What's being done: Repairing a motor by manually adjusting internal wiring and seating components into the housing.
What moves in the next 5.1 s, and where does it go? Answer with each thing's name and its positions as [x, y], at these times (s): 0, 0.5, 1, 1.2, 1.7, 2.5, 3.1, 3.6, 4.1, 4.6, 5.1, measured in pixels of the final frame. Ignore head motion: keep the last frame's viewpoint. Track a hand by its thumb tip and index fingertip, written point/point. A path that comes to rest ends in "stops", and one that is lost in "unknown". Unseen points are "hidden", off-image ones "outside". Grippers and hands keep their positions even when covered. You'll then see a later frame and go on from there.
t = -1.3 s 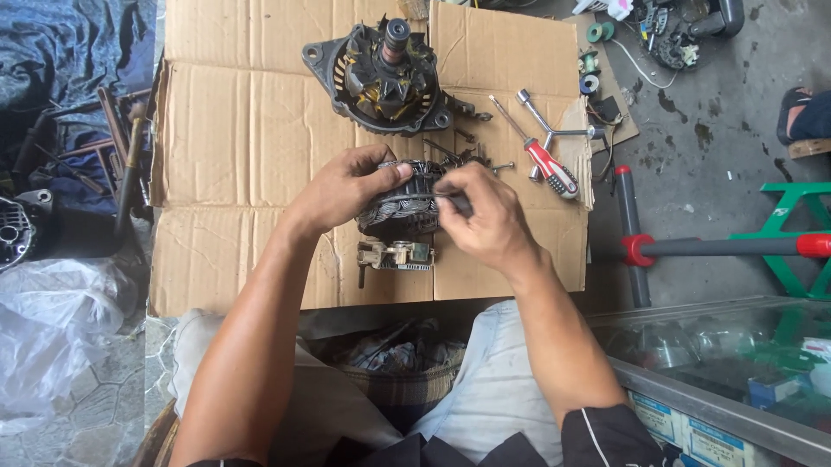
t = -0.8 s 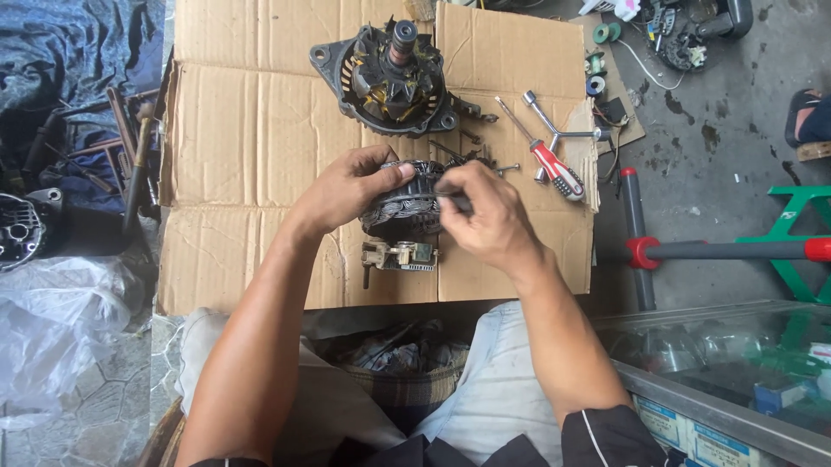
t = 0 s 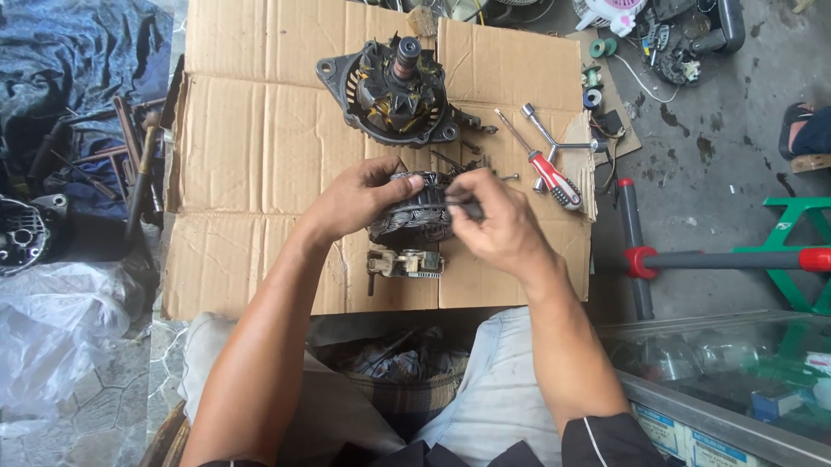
small dark scraping strip: [467, 205] [471, 207] [449, 207] [478, 209] [483, 211] [458, 202] [482, 209] [469, 213] [464, 213] stops
left hand: [420, 185]/[408, 197] [419, 182]/[407, 195] [414, 182]/[404, 195] [421, 183]/[408, 197] [404, 183]/[392, 198] [413, 183]/[395, 192] [414, 181]/[402, 199] [415, 180]/[397, 200] [424, 187]/[407, 202] stops
right hand: [452, 211]/[451, 194] [455, 210]/[455, 193] [437, 207]/[431, 194] [464, 212]/[463, 196] [485, 195]/[503, 165] [449, 199]/[464, 172] [458, 209]/[454, 201] [457, 209]/[460, 199] [446, 209]/[448, 200] [440, 209]/[441, 197] [444, 212]/[443, 192]

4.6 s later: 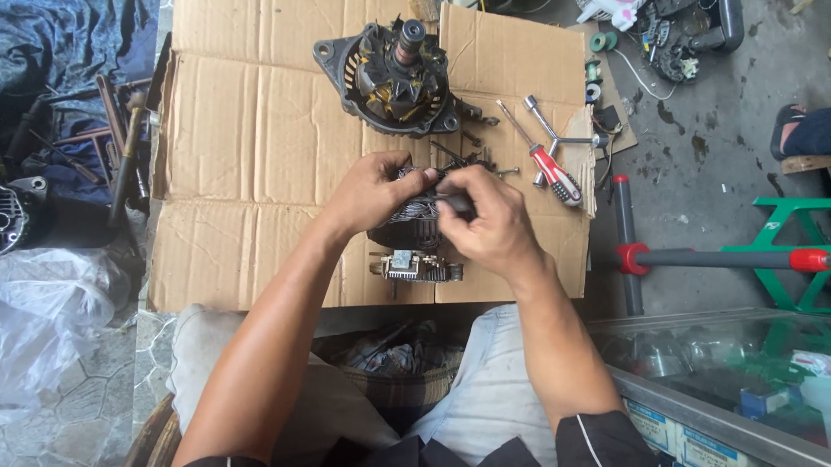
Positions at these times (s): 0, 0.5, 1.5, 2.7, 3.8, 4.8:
small dark scraping strip: [457, 204] [462, 201] [493, 224] [473, 218] [461, 206] [457, 203]
left hand: [429, 177]/[412, 193] [427, 179]/[410, 194] [412, 178]/[398, 189] [418, 166]/[398, 191] [428, 170]/[408, 193] [428, 172]/[411, 192]
right hand: [441, 201]/[442, 188] [445, 204]/[445, 183] [497, 196]/[507, 172] [456, 207]/[447, 203] [451, 203]/[446, 183] [452, 203]/[440, 170]

